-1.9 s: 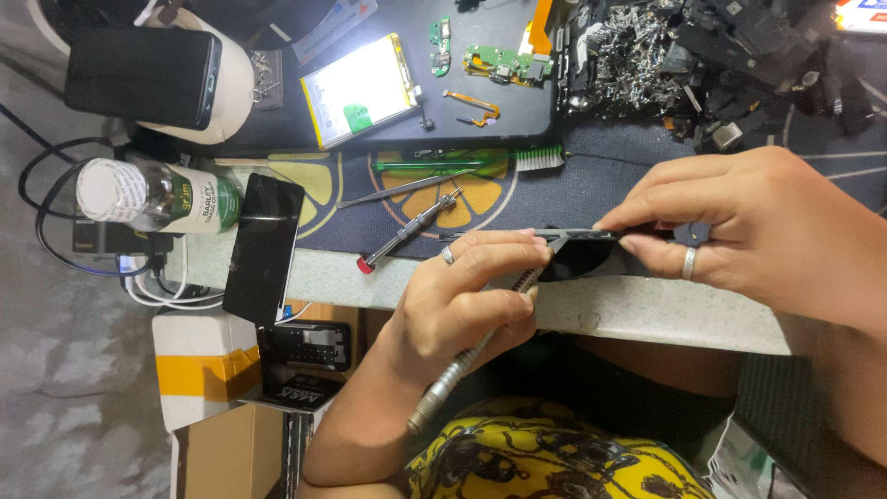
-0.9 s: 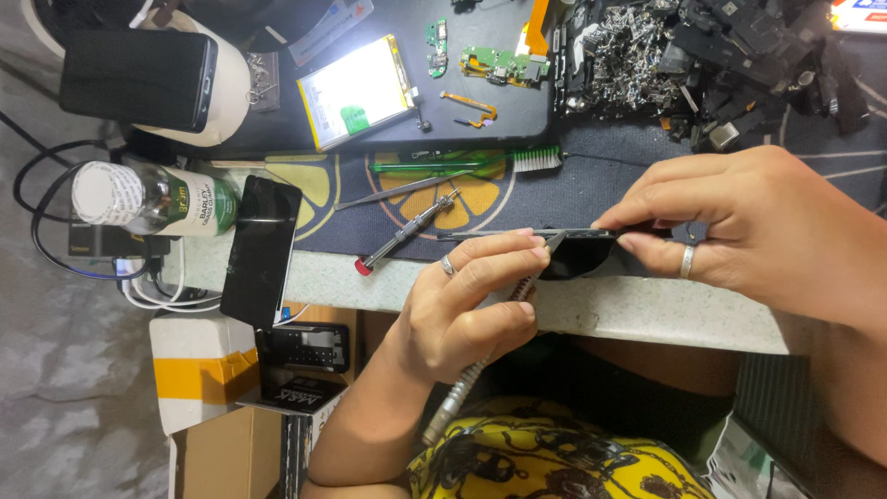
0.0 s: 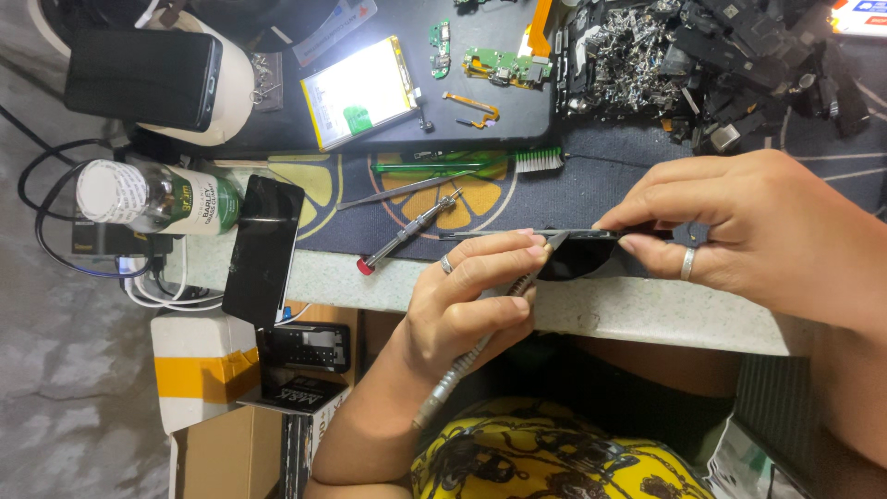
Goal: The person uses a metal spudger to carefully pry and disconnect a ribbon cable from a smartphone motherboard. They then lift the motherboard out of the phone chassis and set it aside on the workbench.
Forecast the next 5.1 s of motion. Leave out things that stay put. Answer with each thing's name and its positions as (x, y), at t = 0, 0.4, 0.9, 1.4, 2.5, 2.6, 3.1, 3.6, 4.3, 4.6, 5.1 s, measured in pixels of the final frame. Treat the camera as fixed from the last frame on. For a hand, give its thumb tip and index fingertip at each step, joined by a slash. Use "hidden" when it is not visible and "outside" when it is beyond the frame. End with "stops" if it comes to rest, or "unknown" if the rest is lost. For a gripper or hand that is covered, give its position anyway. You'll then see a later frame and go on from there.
metal craft knife pry tool: (484, 340) (484, 344) (486, 350) (499, 354) (507, 356) (505, 357) (504, 359) (507, 357) (504, 357) (504, 363) (500, 392)
smartphone chassis frame: (557, 234) (556, 238) (553, 237) (549, 239) (552, 241) (553, 240) (549, 240) (550, 239) (553, 238) (560, 243) (549, 257)
left hand: (541, 297)/(516, 297) (545, 310)/(510, 306) (551, 314)/(517, 307) (542, 329)/(527, 313) (542, 329)/(531, 315) (542, 330)/(531, 315) (537, 321)/(533, 317) (534, 323)/(533, 315) (544, 311)/(530, 316) (550, 320)/(529, 325) (538, 338)/(519, 361)
right hand: (630, 257)/(607, 226) (621, 262)/(592, 220) (591, 245)/(585, 224) (584, 253)/(605, 244) (588, 254)/(596, 242) (600, 263)/(597, 251) (593, 263)/(608, 257) (586, 251)/(596, 232) (682, 229)/(693, 214) (665, 245)/(670, 232) (614, 310)/(613, 279)

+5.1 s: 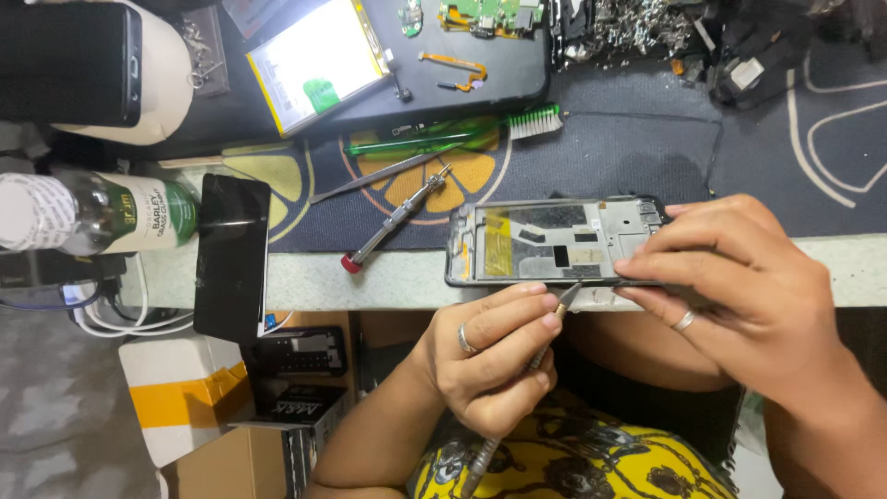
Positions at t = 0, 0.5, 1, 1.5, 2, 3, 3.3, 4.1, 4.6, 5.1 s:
metal craft knife pry tool: (516, 399) (481, 376) (500, 345) (499, 342) (443, 328) (426, 305) (396, 302) (504, 298) (516, 294) (516, 295)
smartphone chassis frame: (557, 243) (561, 235) (563, 222) (554, 223) (566, 253) (592, 252) (585, 226) (601, 230) stops
left hand: (551, 333)/(535, 364) (526, 338)/(502, 348) (558, 306)/(545, 291) (560, 311)/(537, 298) (500, 327)/(487, 306) (462, 305)/(463, 289) (423, 303)/(425, 278) (526, 269)/(532, 243) (534, 277)/(538, 254) (533, 276)/(536, 250)
right hand: (630, 294)/(630, 262) (636, 294)/(630, 271) (668, 263)/(659, 245) (648, 230)/(688, 202) (599, 223)/(596, 195) (619, 328)/(547, 259) (569, 288)/(570, 186) (596, 297)/(573, 172) (600, 302)/(572, 175) (597, 287)/(583, 176)

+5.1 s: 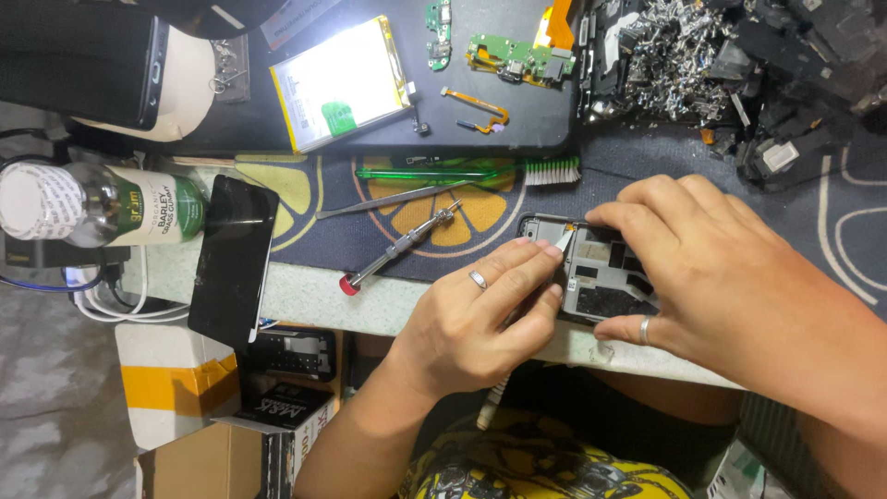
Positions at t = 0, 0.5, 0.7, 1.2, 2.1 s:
left hand: (545, 313)/(551, 288) (549, 311)/(550, 290) (552, 304)/(548, 289) (556, 298)/(548, 288) (556, 296)/(553, 286)

